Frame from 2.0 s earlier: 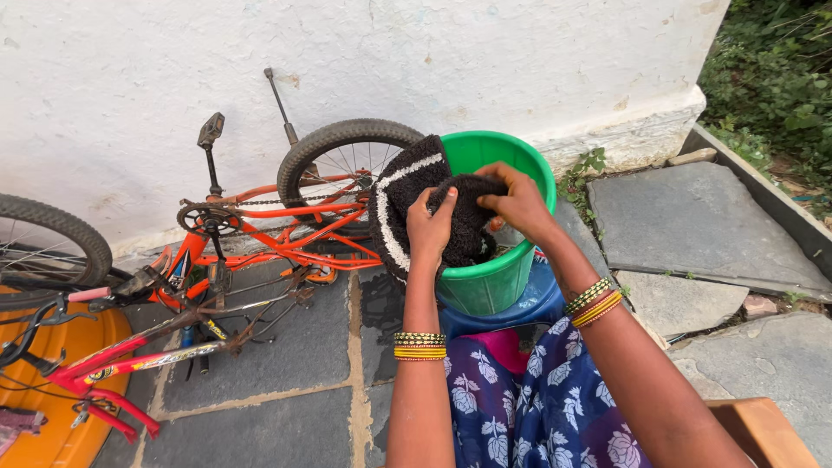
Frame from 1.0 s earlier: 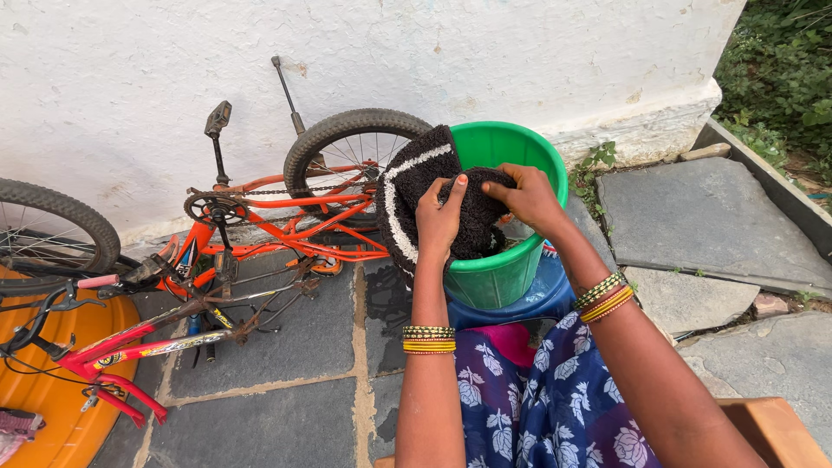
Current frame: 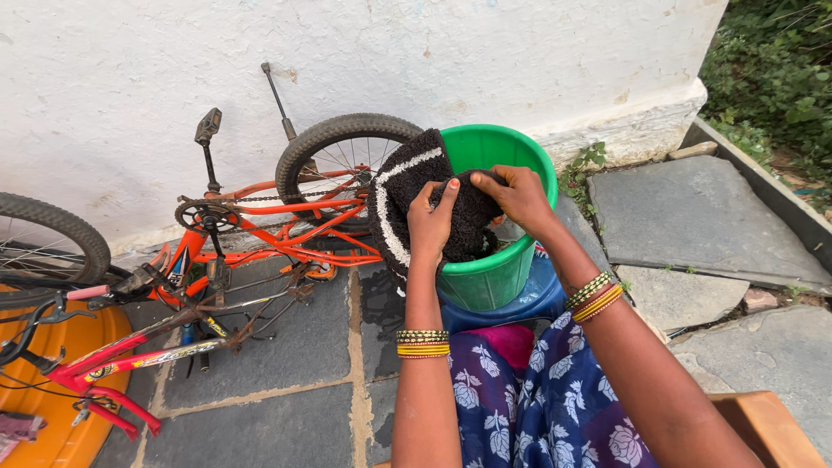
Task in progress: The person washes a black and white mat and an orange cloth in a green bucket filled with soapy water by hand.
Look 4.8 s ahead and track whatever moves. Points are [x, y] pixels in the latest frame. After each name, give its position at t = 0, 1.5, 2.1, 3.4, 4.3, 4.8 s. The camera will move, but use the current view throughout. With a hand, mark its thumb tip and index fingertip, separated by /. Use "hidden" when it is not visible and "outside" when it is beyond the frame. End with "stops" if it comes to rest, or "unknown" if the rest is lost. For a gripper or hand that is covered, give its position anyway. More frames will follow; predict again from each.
left hand: [456, 180]/[454, 192] [462, 183]/[457, 187] [462, 184]/[455, 187] [460, 183]/[456, 190] [457, 180]/[450, 185] [489, 202]/[455, 162]
right hand: [476, 180]/[480, 189] [481, 187]/[483, 187] [482, 175]/[485, 194] [490, 189]/[482, 180] [488, 169]/[488, 159] [504, 175]/[510, 160]

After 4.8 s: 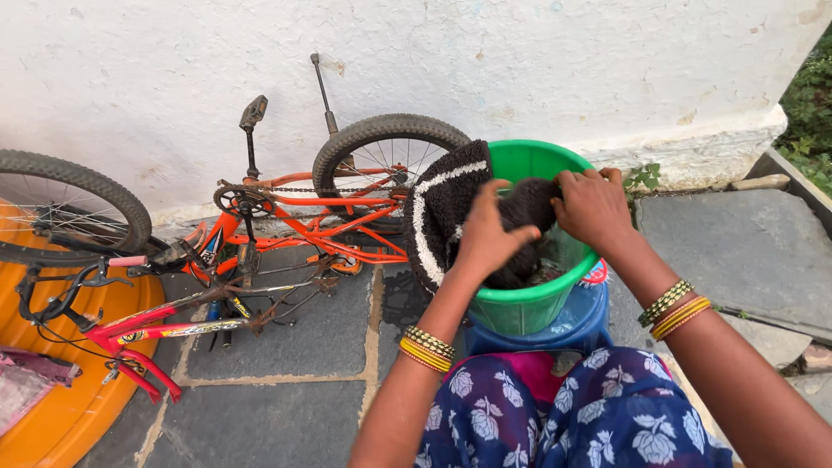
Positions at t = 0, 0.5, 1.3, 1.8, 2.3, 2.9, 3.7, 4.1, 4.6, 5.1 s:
black and white mat: [465, 214] [450, 217] [485, 207] [477, 215] [471, 214] [472, 226] [474, 212] [477, 209] stops
left hand: [535, 230]/[502, 183] [553, 229]/[552, 228] [482, 149]/[491, 122] [441, 145]/[454, 139] [417, 137]/[447, 150] [445, 143]/[460, 150] [437, 133]/[455, 161] [435, 134]/[455, 161] [434, 126]/[452, 150] [456, 129]/[459, 125]
right hand: [554, 201]/[561, 185] [576, 192]/[564, 185] [567, 171]/[559, 165] [468, 117]/[459, 156] [435, 147]/[471, 147] [452, 146]/[478, 171] [465, 128]/[471, 145] [494, 115]/[488, 132] [483, 125]/[480, 115] [488, 124]/[480, 116]

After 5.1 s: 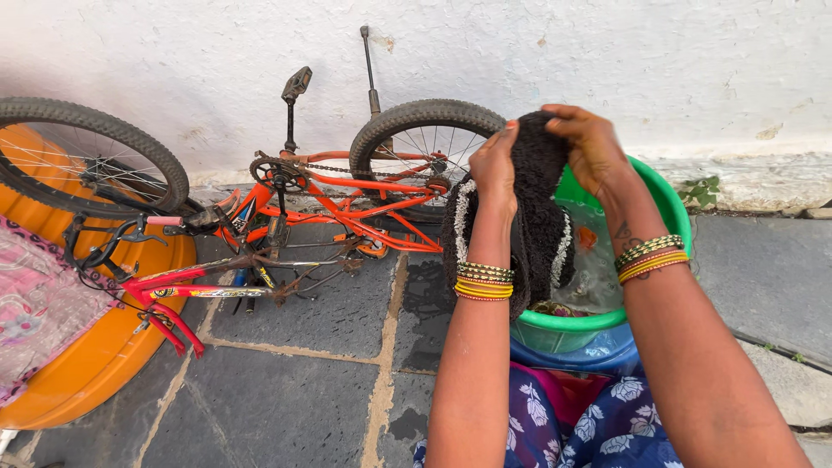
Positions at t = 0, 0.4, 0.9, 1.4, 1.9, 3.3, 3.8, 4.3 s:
black and white mat: [528, 214] [530, 215] [517, 221] [515, 219] [515, 243] stops
orange cloth: [586, 238] [586, 238] [586, 238] [575, 233] [573, 168] [546, 153] [553, 136] [529, 147]
left hand: [513, 123]/[517, 119] [516, 127]/[517, 131] [461, 134]/[465, 132] [486, 133]/[487, 138] [555, 166]/[558, 136] [504, 137]/[508, 115] [521, 156]/[510, 135] [524, 145]/[504, 108]
right hand: [551, 122]/[543, 111] [535, 136]/[546, 142] [564, 143]/[561, 147] [563, 211]/[575, 203] [573, 102]/[593, 102] [569, 118]/[566, 101] [639, 100]/[629, 97] [531, 185]/[525, 119]

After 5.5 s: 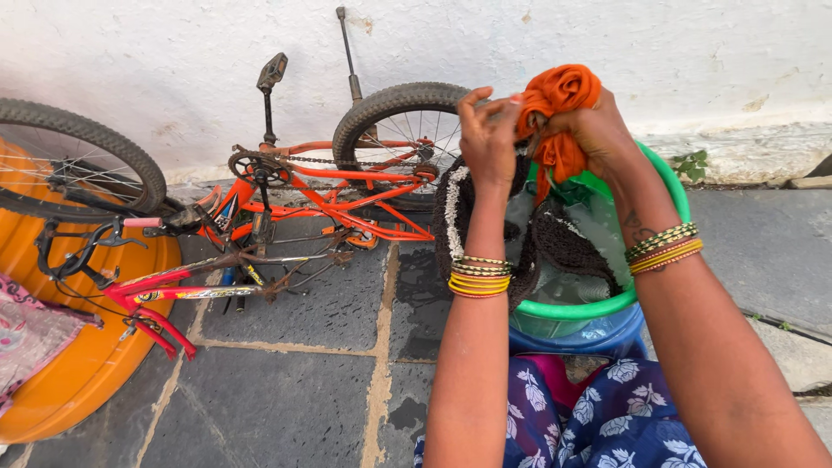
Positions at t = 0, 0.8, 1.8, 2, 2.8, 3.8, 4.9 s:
orange cloth: [556, 114] [616, 84] [514, 119] [552, 136] [572, 130] [581, 151] [566, 144]
left hand: [516, 100]/[491, 95] [530, 103]/[563, 158] [536, 127]/[542, 113] [572, 161]/[579, 153] [574, 160]/[543, 116] [602, 173]/[601, 178] [582, 186]/[550, 158]
right hand: [546, 126]/[544, 91] [616, 60]/[632, 43] [566, 82]/[574, 54] [554, 118]/[550, 62] [557, 110]/[567, 111] [564, 96]/[551, 90] [564, 118]/[563, 120]

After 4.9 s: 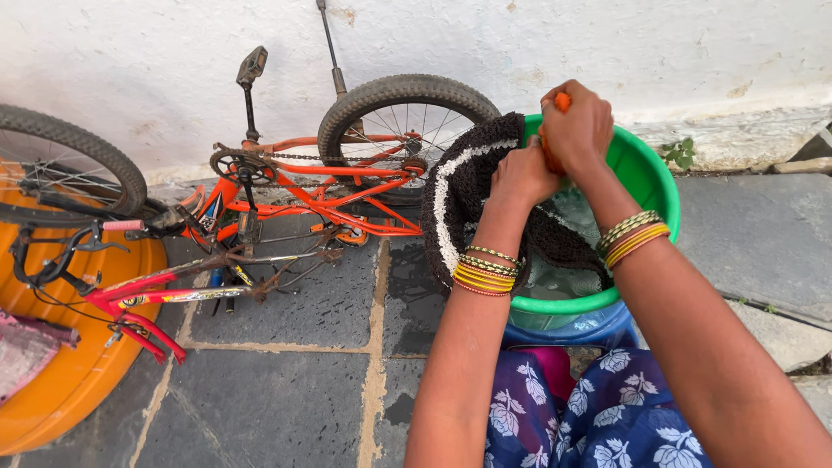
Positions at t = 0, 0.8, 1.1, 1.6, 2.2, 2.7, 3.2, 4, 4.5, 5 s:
black and white mat: [487, 212] [487, 212] [464, 202] [524, 209] [518, 198] [513, 202] [514, 201] [513, 202] [518, 196] [510, 202]
orange cloth: [556, 133] [570, 228] [568, 220] [599, 215] stops
left hand: [571, 175]/[538, 147] [553, 276]/[533, 271] [544, 246]/[552, 206] [500, 113]/[498, 120] [512, 97]/[512, 127] [512, 92]/[517, 121] [515, 97]/[513, 108] [489, 79]/[497, 115] [546, 93]/[533, 108] [498, 99]/[501, 106]
right hand: [551, 106]/[550, 107] [556, 202]/[556, 199] [549, 174]/[553, 168] [537, 88]/[550, 121] [548, 71]/[559, 117] [526, 107]/[537, 118] [536, 89]/[542, 110] [533, 99]/[535, 106] [552, 85]/[557, 95] [539, 108]/[527, 106]

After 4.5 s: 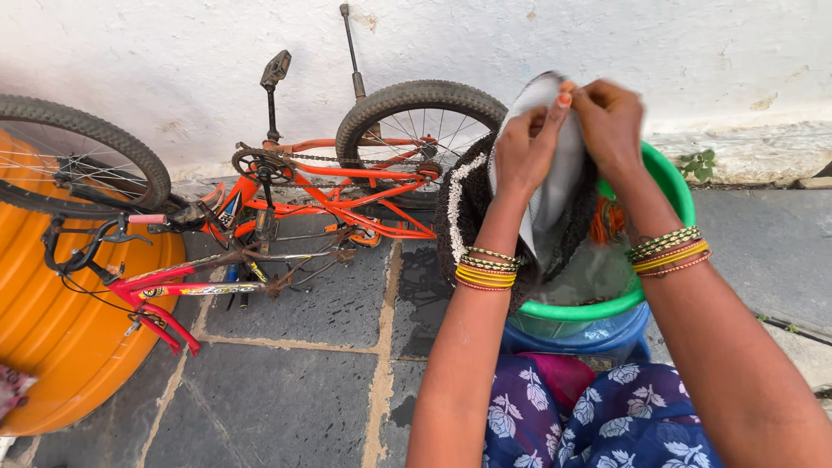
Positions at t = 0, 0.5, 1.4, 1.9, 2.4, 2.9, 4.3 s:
left hand: [563, 102]/[550, 117] [516, 107]/[520, 114] [526, 110]/[524, 110] [529, 113]/[530, 115] [528, 112]/[531, 112] [529, 111]/[538, 124] [536, 116]/[522, 146]
right hand: [570, 95]/[574, 104] [556, 117]/[544, 114] [559, 113]/[548, 118] [562, 102]/[551, 108] [565, 100]/[557, 107] [556, 128]/[557, 116] [508, 278]/[515, 284]

